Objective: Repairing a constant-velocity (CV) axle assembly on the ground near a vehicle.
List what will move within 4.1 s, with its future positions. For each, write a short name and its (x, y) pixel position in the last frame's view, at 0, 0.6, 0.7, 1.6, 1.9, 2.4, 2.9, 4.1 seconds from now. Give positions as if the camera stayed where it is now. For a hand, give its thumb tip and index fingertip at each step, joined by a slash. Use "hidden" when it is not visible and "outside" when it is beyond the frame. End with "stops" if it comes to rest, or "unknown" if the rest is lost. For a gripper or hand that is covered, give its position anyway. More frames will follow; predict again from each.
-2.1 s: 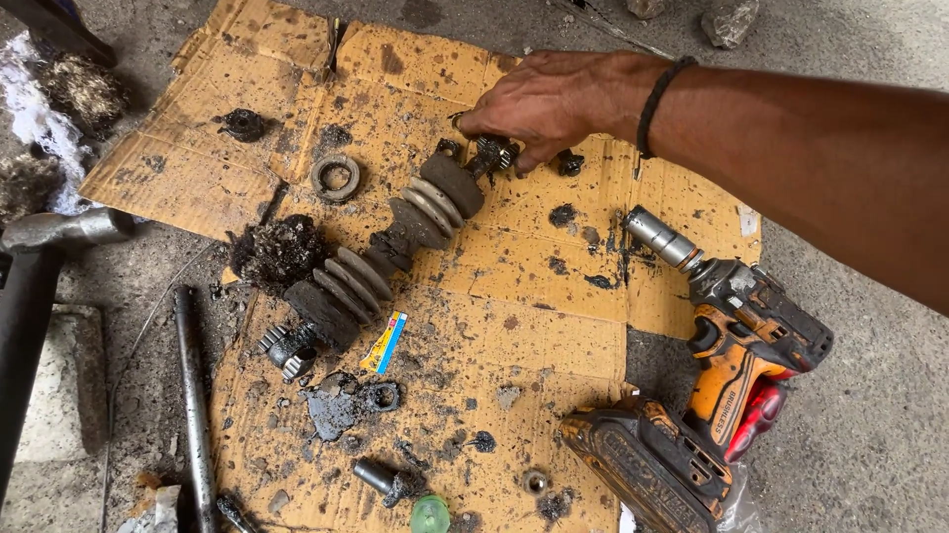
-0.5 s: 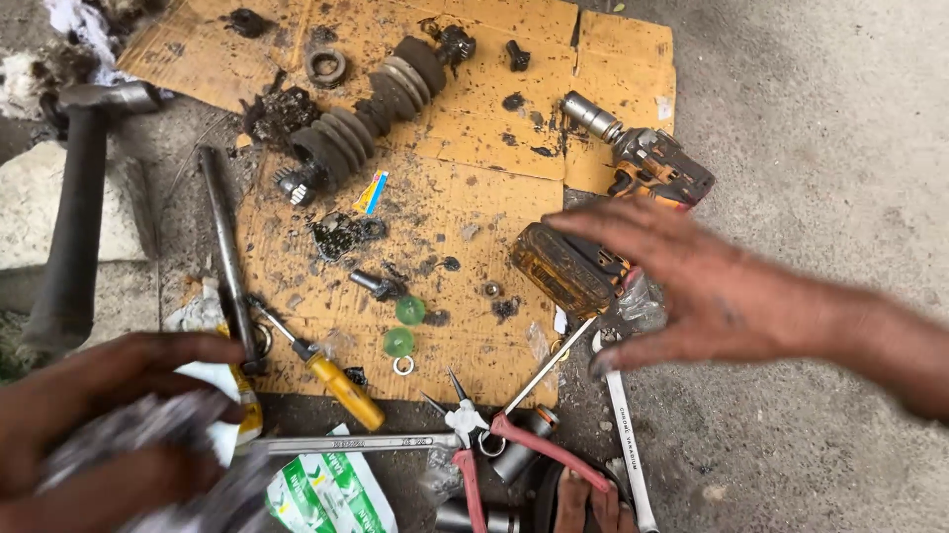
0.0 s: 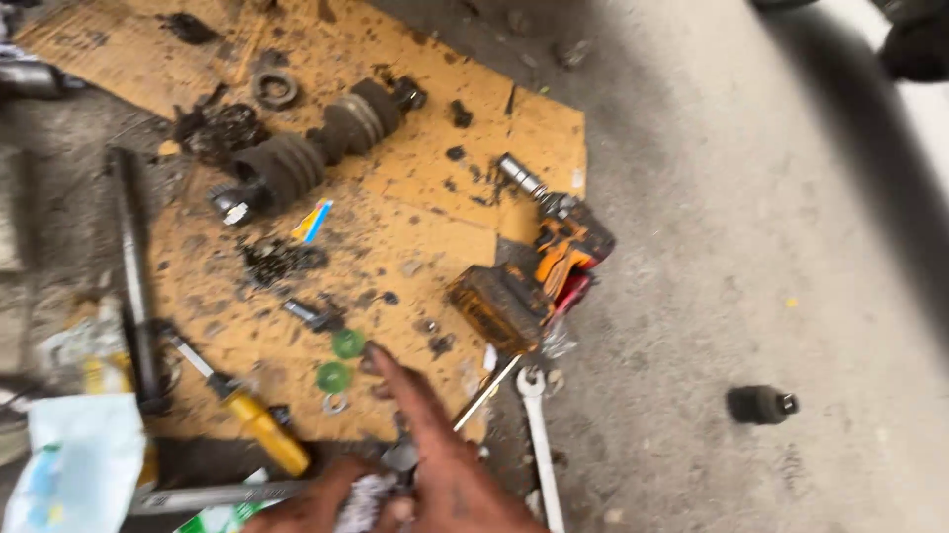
grey-white wiping rag: (366, 502) (323, 472) (309, 458) (203, 469) (223, 493) outside hidden hidden
green rubber cup: (334, 378) (334, 378) (334, 378) (334, 378) (334, 378) (334, 378) (334, 378) (299, 392)
green rubber cup: (348, 343) (348, 343) (348, 343) (348, 343) (348, 343) (348, 343) (348, 343) (306, 371)
left hand: (383, 506)/(366, 466) (192, 415)/(202, 383) (276, 442)/(277, 403) (173, 432)/(208, 396) (316, 498)/(309, 482) (407, 521)/(388, 513) (335, 521)/(320, 519) outside
right hand: (370, 480)/(383, 355) (407, 431)/(295, 429) (420, 414)/(317, 409) (447, 445)/(274, 516) (422, 468)/(256, 529) unknown

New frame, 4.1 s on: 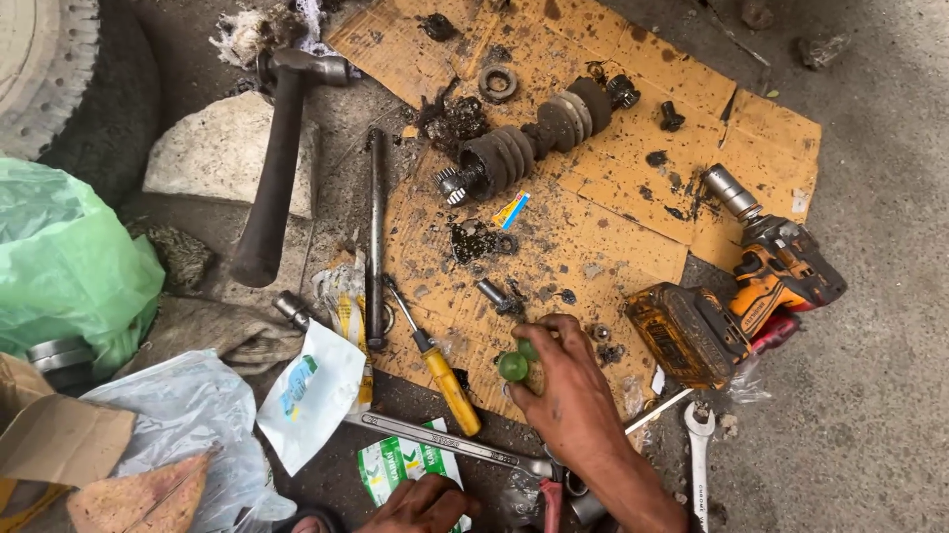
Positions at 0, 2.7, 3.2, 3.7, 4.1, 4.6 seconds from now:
green rubber cup: (513, 366) hidden hidden hidden (538, 458) (576, 447)
green rubber cup: (528, 349) hidden hidden hidden (585, 471) (634, 470)
yellow and white grease packet: (346, 303) (346, 303) (296, 329) (362, 419) (453, 466) (465, 521)
left hand: outside/(476, 505) (370, 457)/(366, 432) (365, 342)/(309, 363) (358, 407)/(373, 317) (491, 455)/(448, 352) (520, 497)/(468, 376)

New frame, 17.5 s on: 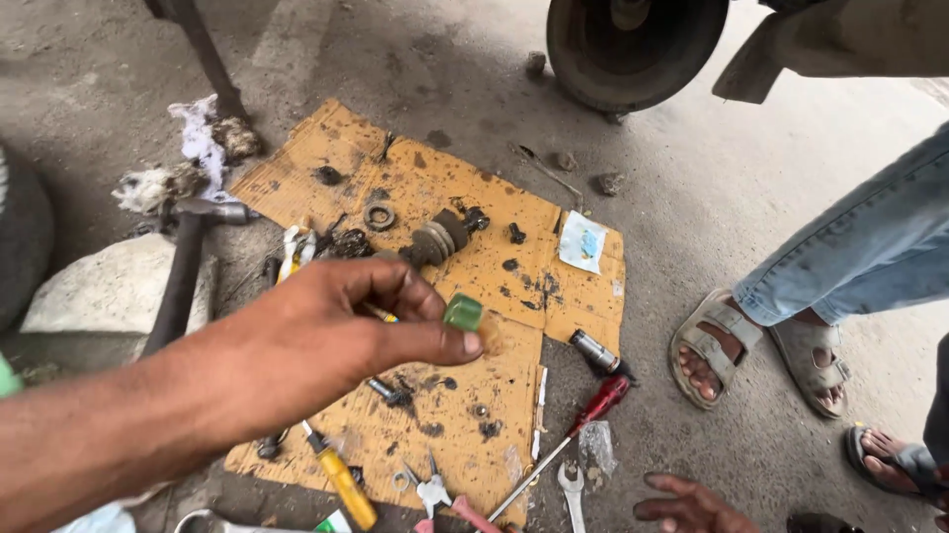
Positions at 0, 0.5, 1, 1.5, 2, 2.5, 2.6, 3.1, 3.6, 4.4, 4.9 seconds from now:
green rubber cup: (464, 312) (512, 302) (564, 297) (505, 284) (498, 281) (396, 161) (366, 167) (540, 273) (579, 272) (584, 274) (582, 297)
black-handled hammer: (181, 281) (181, 281) (181, 281) (181, 281) (181, 281) (181, 281) (144, 348) (449, 458) outside stops
yellow-handled screwdriver: (337, 472) (337, 472) (337, 472) (337, 472) (337, 472) (337, 472) (337, 472) (337, 472) (337, 472) (423, 523) outside
left hand: (474, 355)/(430, 350) (533, 358)/(470, 276) (565, 352)/(493, 284) (493, 326)/(442, 252) (448, 306)/(405, 241) (376, 206)/(312, 132) (344, 216)/(288, 157) (487, 315)/(470, 223) (565, 329)/(506, 257) (557, 322)/(518, 243) (578, 355)/(526, 261)
right hand: (668, 512)/(659, 479) (760, 474)/(736, 429) (716, 497)/(683, 433) outside/(519, 524) outside/(464, 499) (227, 341)/(292, 313) (212, 345)/(288, 302) outside/(568, 476) outside (462, 509)/(492, 442) outside

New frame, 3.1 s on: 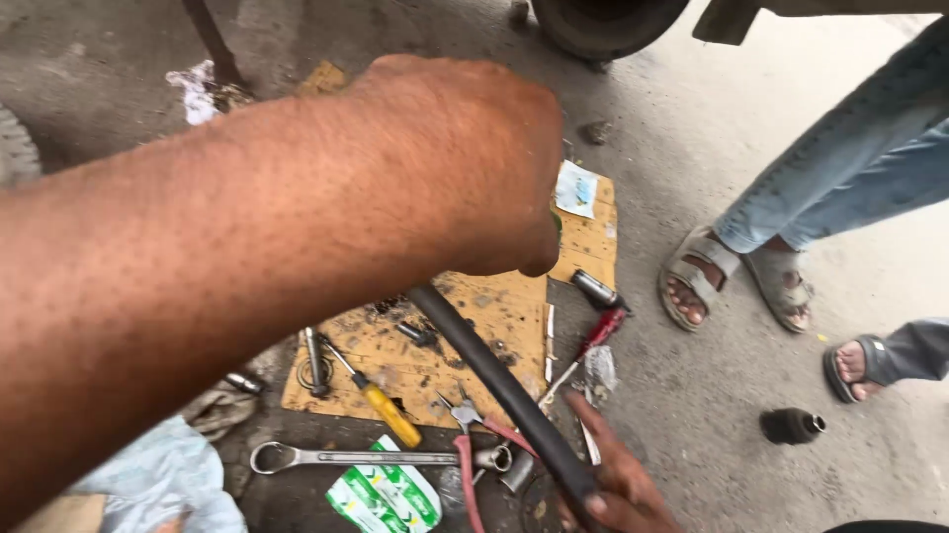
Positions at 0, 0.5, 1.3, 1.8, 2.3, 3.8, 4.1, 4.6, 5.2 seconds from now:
green rubber cup: (556, 225) (586, 221) (591, 222) (591, 240) (590, 236) (544, 263) (520, 266) (555, 265) hidden
black-handled hammer: (497, 382) (791, 476) (791, 476) (791, 476) (791, 476) (791, 476) (791, 476) hidden hidden
yellow-handled screwdriver: (380, 403) (380, 403) (483, 424) (853, 424) stops
left hand: (518, 263)/(491, 190) (580, 268)/(523, 215) (575, 262)/(532, 202) (595, 284)/(540, 217) (585, 283)/(539, 216) (542, 303)/(500, 257) (527, 303)/(493, 253) (550, 299)/(517, 247) (554, 296)/(528, 205)
right hand: (588, 500)/(575, 401) outside/(820, 529) (485, 444)/(503, 386) (771, 495)/(792, 490) (912, 442)/(841, 311) (825, 410)/(735, 324) (808, 444)/(719, 341) (687, 519)/(625, 442) outside/(873, 528)

